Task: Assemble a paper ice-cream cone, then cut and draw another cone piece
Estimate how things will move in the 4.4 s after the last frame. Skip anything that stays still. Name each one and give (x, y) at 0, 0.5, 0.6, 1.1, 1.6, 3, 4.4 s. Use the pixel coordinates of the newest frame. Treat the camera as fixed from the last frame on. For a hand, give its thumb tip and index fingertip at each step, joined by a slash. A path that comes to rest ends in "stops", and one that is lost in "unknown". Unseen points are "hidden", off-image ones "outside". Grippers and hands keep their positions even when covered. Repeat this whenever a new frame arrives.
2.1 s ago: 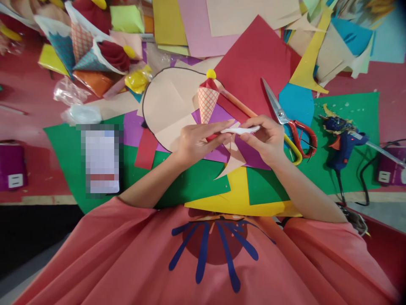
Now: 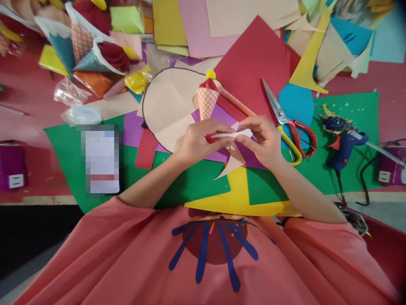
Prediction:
left hand: (235, 139)/(234, 134) (235, 142)/(236, 128) (234, 139)/(235, 130) (234, 139)/(234, 125) (231, 134)/(232, 132) (228, 133)/(232, 129) (232, 132)/(233, 129)
right hand: (235, 139)/(236, 127) (234, 139)/(233, 132) (234, 138)/(234, 132) (234, 136)/(233, 131) (233, 140)/(234, 125) (244, 128)/(245, 131) (240, 128)/(237, 133)

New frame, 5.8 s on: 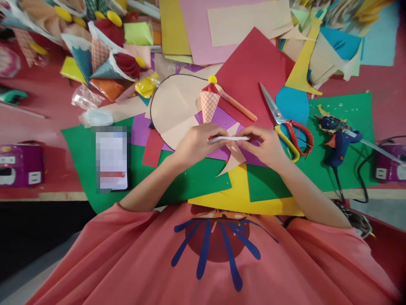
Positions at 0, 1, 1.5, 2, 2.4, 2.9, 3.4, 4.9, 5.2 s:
plastic bag of white clay: (98, 117) (108, 120) (115, 118) (126, 115) (142, 109) (228, 126) (190, 145) (231, 128) (229, 127)
round beige paper with black outline: (177, 108) (177, 108) (177, 108) (177, 108) (179, 100) (230, 97) (196, 100) (180, 104) (180, 104)
paper ice-cream cone with red top: (210, 101) (210, 101) (210, 101) (210, 101) (212, 100) (218, 101) (222, 102) (224, 103) (229, 104)
left hand: (232, 140)/(228, 139) (107, 110)/(103, 95) unknown
right hand: (234, 142)/(234, 138) (241, 139)/(237, 136) (243, 137)/(239, 135) (244, 137)/(239, 135) (240, 139)/(235, 139) (234, 147)/(225, 141) (206, 129)/(195, 126) (244, 121)/(243, 123) (241, 128)/(240, 123)

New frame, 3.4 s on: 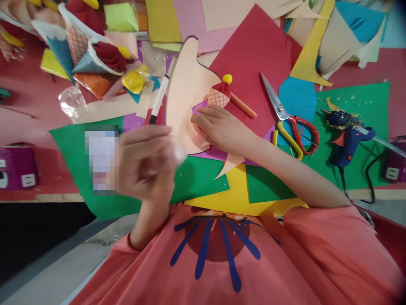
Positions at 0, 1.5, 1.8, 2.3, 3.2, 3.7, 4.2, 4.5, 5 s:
plastic bag of white clay: (178, 151) (226, 129) (224, 128) (224, 127) (222, 125) (224, 130) (224, 129) (220, 123) (196, 112)
small white clay piece: hidden hidden hidden hidden hidden hidden (238, 131) (245, 122) (273, 110)
round beige paper with black outline: (189, 95) (169, 100) stops
left hand: (184, 144)/(204, 138) (228, 135)/(231, 121) (231, 137)/(231, 120) (231, 136)/(233, 122) (225, 120)/(228, 116) (232, 133)/(227, 125) (230, 129)/(222, 125) (223, 119)/(214, 116) (191, 88)/(194, 100)
right hand: (202, 127)/(190, 123) (242, 119)/(241, 120) (240, 126)/(238, 121) (231, 132)/(232, 120) (232, 135)/(232, 121) (230, 138)/(229, 126) (231, 136)/(230, 131) (247, 119)/(243, 118) (261, 105)/(257, 111)

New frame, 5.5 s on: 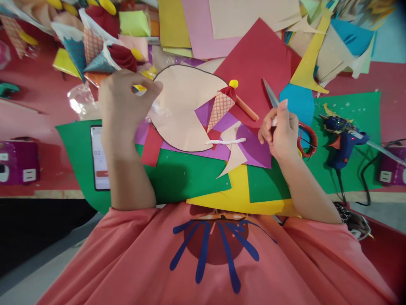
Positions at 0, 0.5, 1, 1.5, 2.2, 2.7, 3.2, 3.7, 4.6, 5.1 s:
white clay strip: (226, 141) (226, 141) (226, 141) (226, 141) (226, 141) hidden hidden hidden (233, 142) (232, 127)
plastic bag of white clay: (155, 110) (151, 98) stops
small white clay piece: (275, 121) (242, 132) (229, 127) (236, 131) (236, 131) (231, 134) (233, 134) (235, 135) (260, 113) (243, 135)
left hand: (158, 84)/(159, 87) (239, 139)/(244, 119) (235, 132)/(234, 125) (240, 139)/(241, 127) (235, 136)/(237, 128) (236, 142)/(242, 125) (235, 138)/(236, 132) (234, 138)/(238, 133) (242, 147)/(239, 133) (233, 127)/(234, 128)
right hand: (293, 95)/(267, 126) (238, 134)/(237, 113) (241, 131)/(237, 118) (238, 138)/(235, 132) (240, 137)/(236, 127) (238, 138)/(236, 133) (237, 139)/(234, 133) (235, 142)/(235, 129) (261, 116)/(258, 109) (243, 136)/(236, 133)

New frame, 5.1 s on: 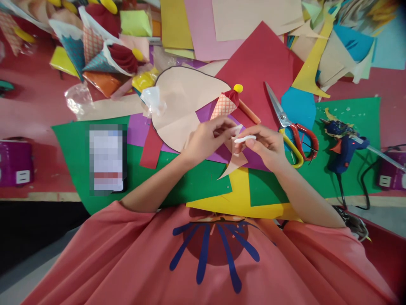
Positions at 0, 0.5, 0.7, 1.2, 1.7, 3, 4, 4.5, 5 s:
white clay strip: (233, 130) (232, 130) (228, 133) (235, 134) (235, 136) (235, 137) (234, 136) (236, 137) (240, 137)
small white clay piece: (246, 139) (251, 132) (250, 134) hidden hidden hidden hidden hidden hidden
left hand: (235, 130)/(236, 131) (241, 130)/(234, 136) (240, 135)/(236, 132) (236, 137)/(235, 133) (240, 140)/(237, 136) stops

